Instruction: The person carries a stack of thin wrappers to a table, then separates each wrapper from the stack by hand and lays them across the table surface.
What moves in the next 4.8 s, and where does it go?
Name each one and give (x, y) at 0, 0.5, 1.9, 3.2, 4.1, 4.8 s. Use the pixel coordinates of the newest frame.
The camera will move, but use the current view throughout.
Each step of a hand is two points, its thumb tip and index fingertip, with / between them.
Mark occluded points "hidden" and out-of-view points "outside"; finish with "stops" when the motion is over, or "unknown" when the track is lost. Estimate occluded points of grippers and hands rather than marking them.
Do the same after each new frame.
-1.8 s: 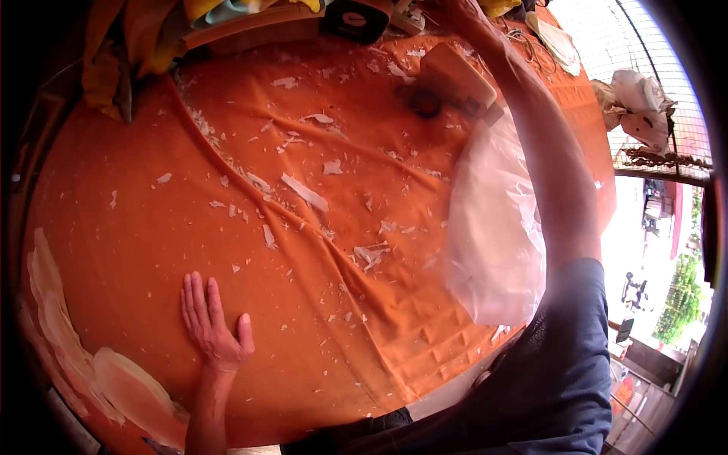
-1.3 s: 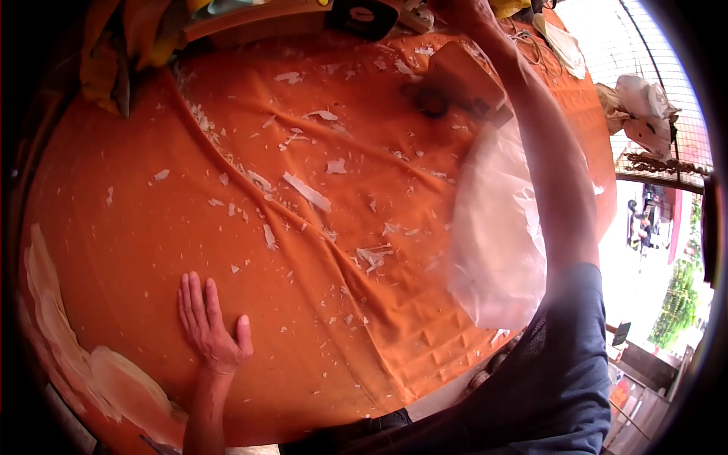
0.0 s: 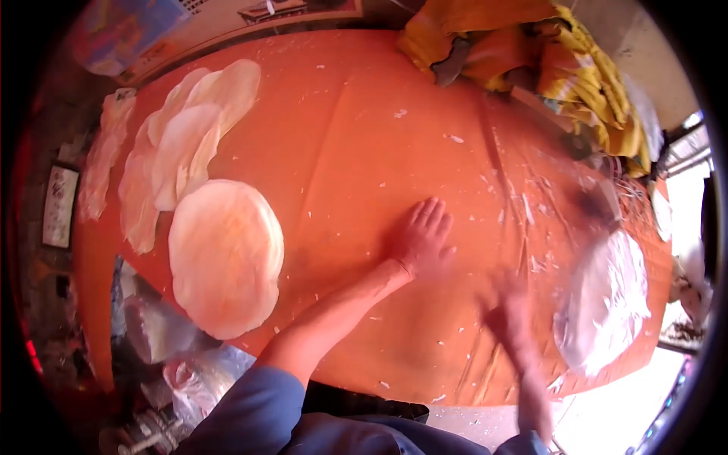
stack of thin round wrappers: (226, 258) (221, 258) (227, 257) (241, 257) (249, 258) (224, 255)
thin round wrapper: hidden hidden (177, 262) (186, 262) (169, 124) (178, 128)
left hand: (450, 248)/(445, 215) (223, 298)/(215, 280) (153, 277)/(168, 272) (167, 280)/(175, 265) (173, 283)/(177, 263) (160, 283)/(170, 265)
right hand: (483, 296)/(494, 271) (410, 341)/(439, 321) (163, 301)/(168, 284) (172, 284)/(178, 289) (171, 81)/(184, 70) (146, 280)/(150, 251)

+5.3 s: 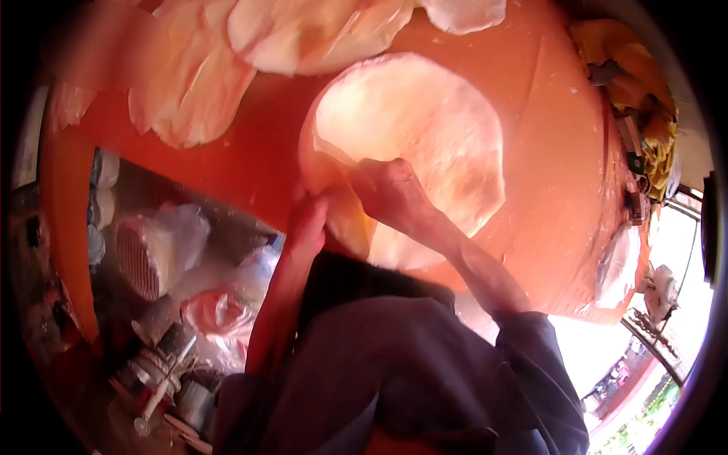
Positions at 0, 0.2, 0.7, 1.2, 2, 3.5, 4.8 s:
stack of thin round wrappers: (405, 157) (398, 163) (408, 154) (416, 152) (405, 162) (403, 150) (395, 168)
thin round wrapper: (398, 157) (443, 141) outside (495, 20) (495, 20) (495, 20) hidden
thin round wrapper: hidden hidden hidden hidden (405, 153) (603, 40) (503, 26)
left hand: (334, 188)/(325, 166) (326, 189)/(322, 168) (324, 189)/(323, 166) (345, 198)/(338, 161) (345, 196)/(351, 173) (330, 190)/(327, 163) (340, 197)/(334, 174)
right hand: (361, 182)/(364, 179) (497, 120)/(491, 117) unknown

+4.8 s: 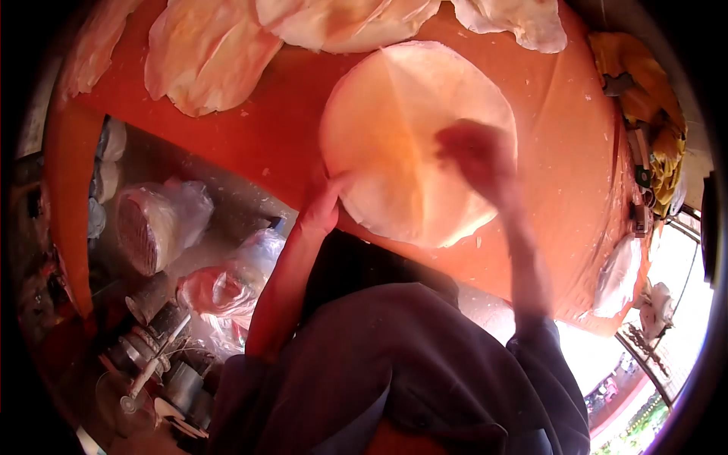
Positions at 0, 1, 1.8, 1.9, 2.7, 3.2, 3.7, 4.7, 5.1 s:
stack of thin round wrappers: (416, 148) (374, 169) (354, 185) (354, 185) (343, 203) (347, 197) (326, 228) stops
thin round wrapper: (432, 139) (420, 86) stops
thin round wrapper: hidden hidden (360, 175) (358, 170) (447, 110) (540, 71) (495, 106) stops
left hand: (359, 171)/(354, 150) (292, 242)/(300, 219) (313, 240)/(314, 215) (313, 242)/(314, 218) (281, 255)/(282, 230) (276, 268)/(282, 240) (299, 271)/(294, 237) (294, 273)/(293, 238) (307, 279)/(298, 241)
right hand: (451, 141)/(442, 140) (450, 91)/(431, 76) (353, 231)/(347, 223) (356, 226)/(361, 213) (528, 127)/(529, 122) (490, 148)/(500, 135) (333, 273)/(329, 265) (349, 286)/(348, 264) (349, 266)/(346, 258)

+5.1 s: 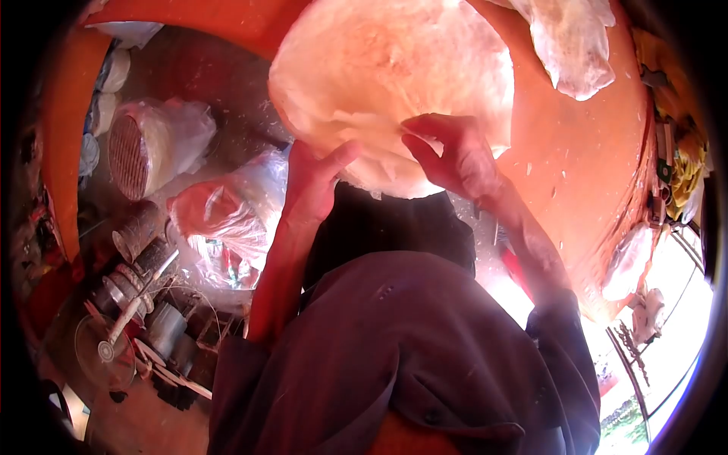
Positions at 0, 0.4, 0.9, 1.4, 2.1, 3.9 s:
stack of thin round wrappers: (392, 89) (391, 89) (389, 91) (389, 74) (382, 84) (356, 104)
thin round wrapper: (392, 86) (390, 86) (389, 89) (388, 70) hidden hidden
left hand: (356, 144)/(344, 107) (349, 149)/(343, 116) (348, 144)/(339, 110) (342, 158)/(340, 125) (319, 177)/(320, 139) (295, 187)/(286, 156)
right hand: (410, 143)/(407, 133) (392, 157)/(398, 144) (405, 157)/(400, 143) (379, 160)/(383, 152) unknown

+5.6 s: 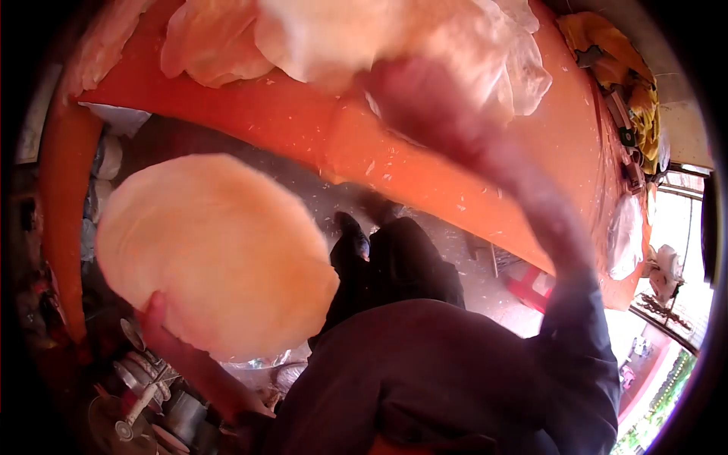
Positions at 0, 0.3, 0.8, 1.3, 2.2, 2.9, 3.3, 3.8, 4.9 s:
stack of thin round wrappers: (216, 256) (189, 247) (403, 81) (406, 78) (374, 119) (314, 85) (106, 180) (123, 80) (182, 70)
thin round wrapper: (347, 34) (369, 100) (326, 71) stops
thin round wrapper: hidden hidden hidden (405, 78) (451, 26) outside outside hidden hidden
left hand: (151, 295)/(147, 266) (108, 250)/(101, 203) (316, 126)/(307, 104) (372, 102)/(362, 88) (312, 160)/(306, 137) (248, 117)/(239, 95) (58, 192)/(55, 180) (52, 100)/(61, 83) (160, 104)/(168, 97)
right hand: (378, 111)/(378, 84) (370, 211)/(362, 188) (531, 107)/(500, 104) (408, 139)/(401, 115) (491, 34)/(483, 28) outside (303, 52)/(302, 45) (267, 147)/(264, 115) (172, 105)/(175, 102)

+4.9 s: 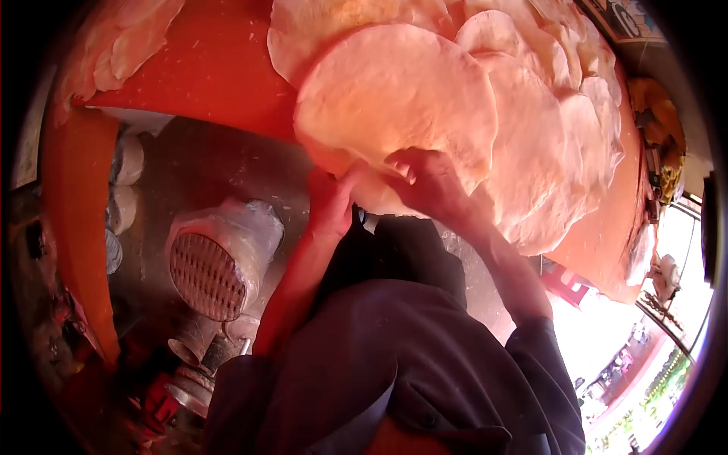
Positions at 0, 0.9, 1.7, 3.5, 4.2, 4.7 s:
stack of thin round wrappers: (395, 116) hidden (371, 105) hidden (339, 89) (330, 102)
thin round wrapper: hidden hidden (369, 110) hidden outside hidden
thin round wrapper: hidden hidden hidden hidden (338, 84) (326, 99)

